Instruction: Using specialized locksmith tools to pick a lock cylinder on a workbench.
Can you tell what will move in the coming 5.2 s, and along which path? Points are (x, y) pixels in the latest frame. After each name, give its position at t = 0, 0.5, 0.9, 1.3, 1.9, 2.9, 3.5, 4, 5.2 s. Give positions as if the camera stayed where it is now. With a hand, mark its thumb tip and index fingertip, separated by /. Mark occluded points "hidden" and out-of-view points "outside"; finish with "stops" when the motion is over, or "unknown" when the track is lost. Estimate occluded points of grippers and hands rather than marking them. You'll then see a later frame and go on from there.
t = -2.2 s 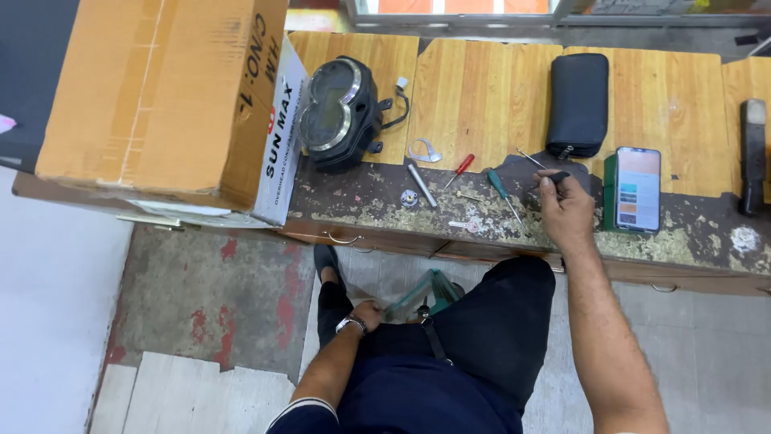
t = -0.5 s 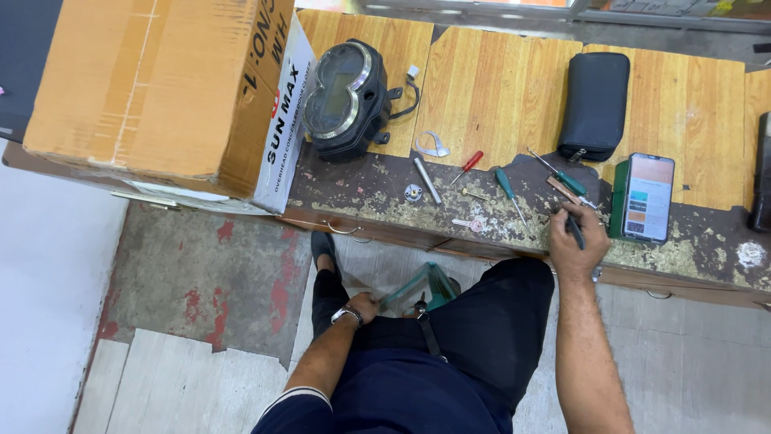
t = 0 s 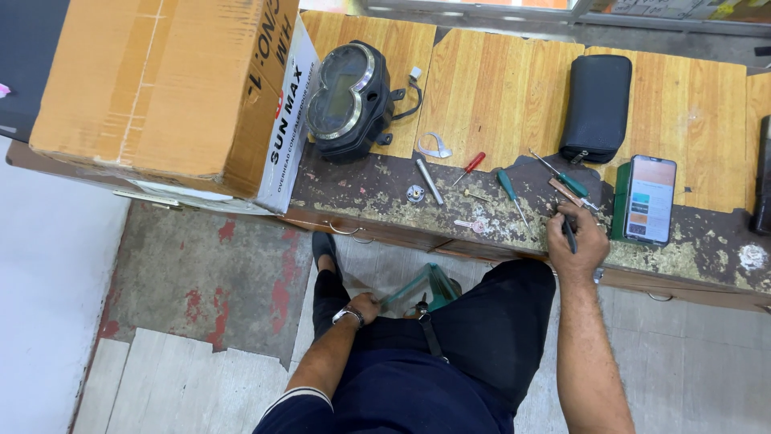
black-handled needle file: (569, 233) (585, 231) (594, 232) (579, 231) (566, 229) (764, 240) (746, 236) outside (714, 262)
right hand: (561, 216)/(560, 210) (572, 215)/(568, 209) (582, 212)/(583, 203) (565, 216)/(561, 207) (554, 220)/(557, 205) (743, 221)/(748, 213) (719, 224)/(718, 229) (736, 227)/(731, 230) (702, 262)/(713, 248)

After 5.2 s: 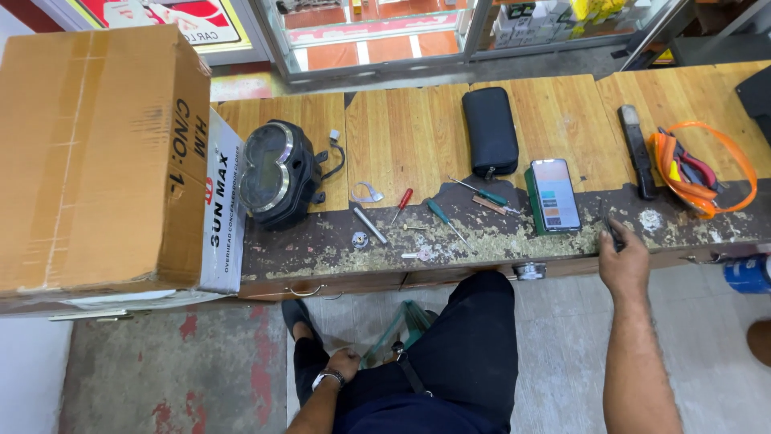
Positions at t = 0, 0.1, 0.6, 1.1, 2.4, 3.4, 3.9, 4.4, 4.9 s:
black-handled needle file: (612, 231) (613, 232) (608, 235) (596, 250) (615, 262) (604, 198) (610, 204) (611, 206) (628, 193)
right hand: (603, 234)/(608, 220) (603, 235)/(609, 223) (606, 243)/(606, 228) (597, 263)/(601, 260) (627, 270)/(614, 279) (595, 202)/(616, 207) (607, 203)/(611, 207) (610, 202)/(613, 205) (619, 192)/(626, 192)

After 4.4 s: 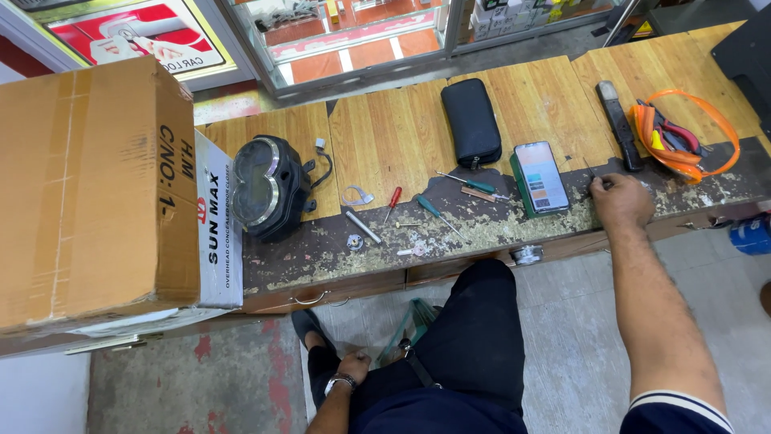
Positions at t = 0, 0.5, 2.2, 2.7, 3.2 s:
black-handled needle file: (599, 182) (613, 167) (593, 180) (596, 178) (599, 176)
right hand: (596, 178)/(600, 181) (604, 167)/(610, 166) (592, 183)/(602, 184) unknown

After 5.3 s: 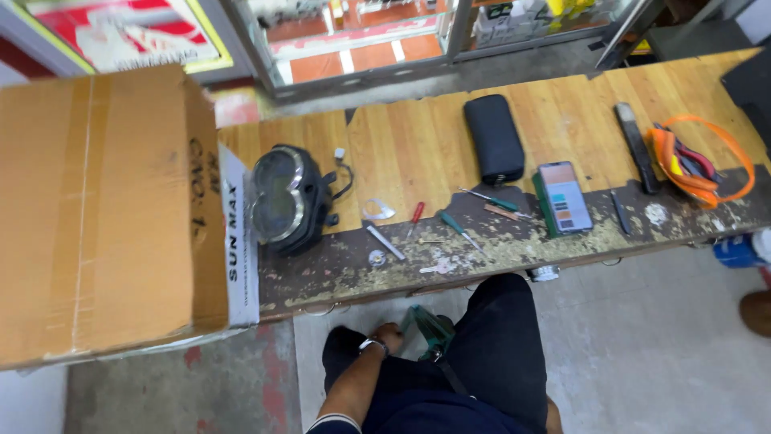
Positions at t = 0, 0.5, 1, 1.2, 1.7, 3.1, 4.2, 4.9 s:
small red screwdriver: (416, 216) (416, 216) (416, 216) (416, 216) (416, 216) (418, 204) (393, 232) (377, 236)
metal lock cylinder: (377, 257) (377, 257) (377, 257) (377, 257) (377, 257) (377, 257) (365, 254) (361, 255)
left hand: (402, 329)/(398, 335) (378, 333)/(377, 340) (386, 319)/(383, 324) (388, 319)/(385, 319) (364, 300)/(361, 295) (348, 262)/(341, 244) (370, 260)/(354, 243) (361, 258)/(356, 248)

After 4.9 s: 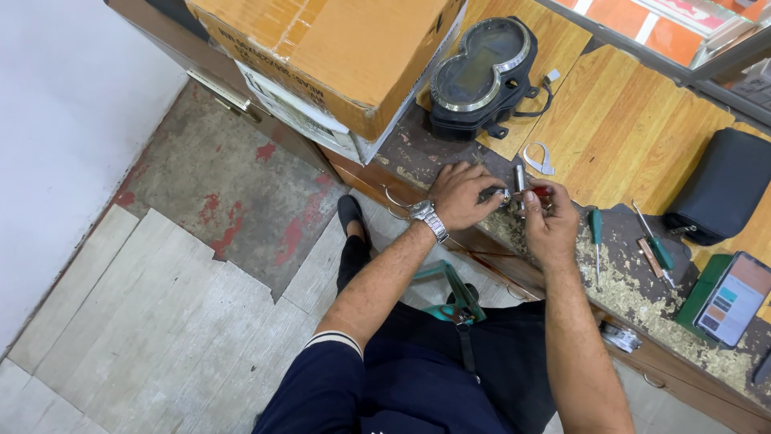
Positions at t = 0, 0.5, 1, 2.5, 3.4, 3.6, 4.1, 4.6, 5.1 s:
small red screwdriver: (537, 192) (532, 193) (524, 190) (586, 178) stops
green-handled hooked pick: (655, 245) (655, 245) (655, 245) (670, 237) (558, 227) (558, 226) (553, 223) (544, 213) (544, 212)
right hand: (532, 192)/(534, 183) (526, 191)/(528, 183) (516, 193)/(517, 185) (661, 243)/(669, 241) (551, 221)/(551, 216) (548, 221)/(549, 215) (545, 221)/(545, 213) (540, 210)/(545, 209) (541, 213)/(544, 206)

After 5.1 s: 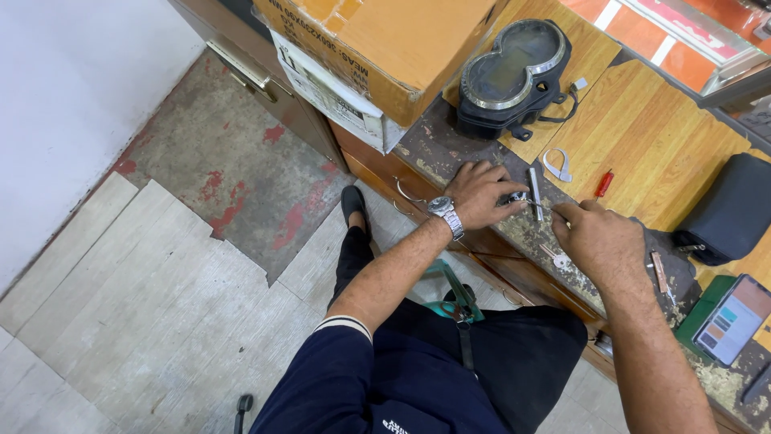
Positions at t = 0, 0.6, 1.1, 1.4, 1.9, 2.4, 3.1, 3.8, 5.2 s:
green-handled straight pick: (612, 232) (612, 232) (612, 232) (612, 232) (612, 232) (612, 232) (612, 232) (621, 205) (565, 191)
green-handled hooked pick: (561, 216) (582, 209) (565, 215) (563, 215) (560, 214) (557, 212) (646, 225) (658, 235) (658, 235)
right hand: (556, 218)/(560, 211) (571, 209)/(576, 205) (561, 216)/(559, 204) (558, 216)/(556, 204) (554, 218)/(553, 206) (553, 219)/(551, 205) (640, 224)/(645, 223) (605, 220)/(623, 205) (553, 196)/(557, 185)

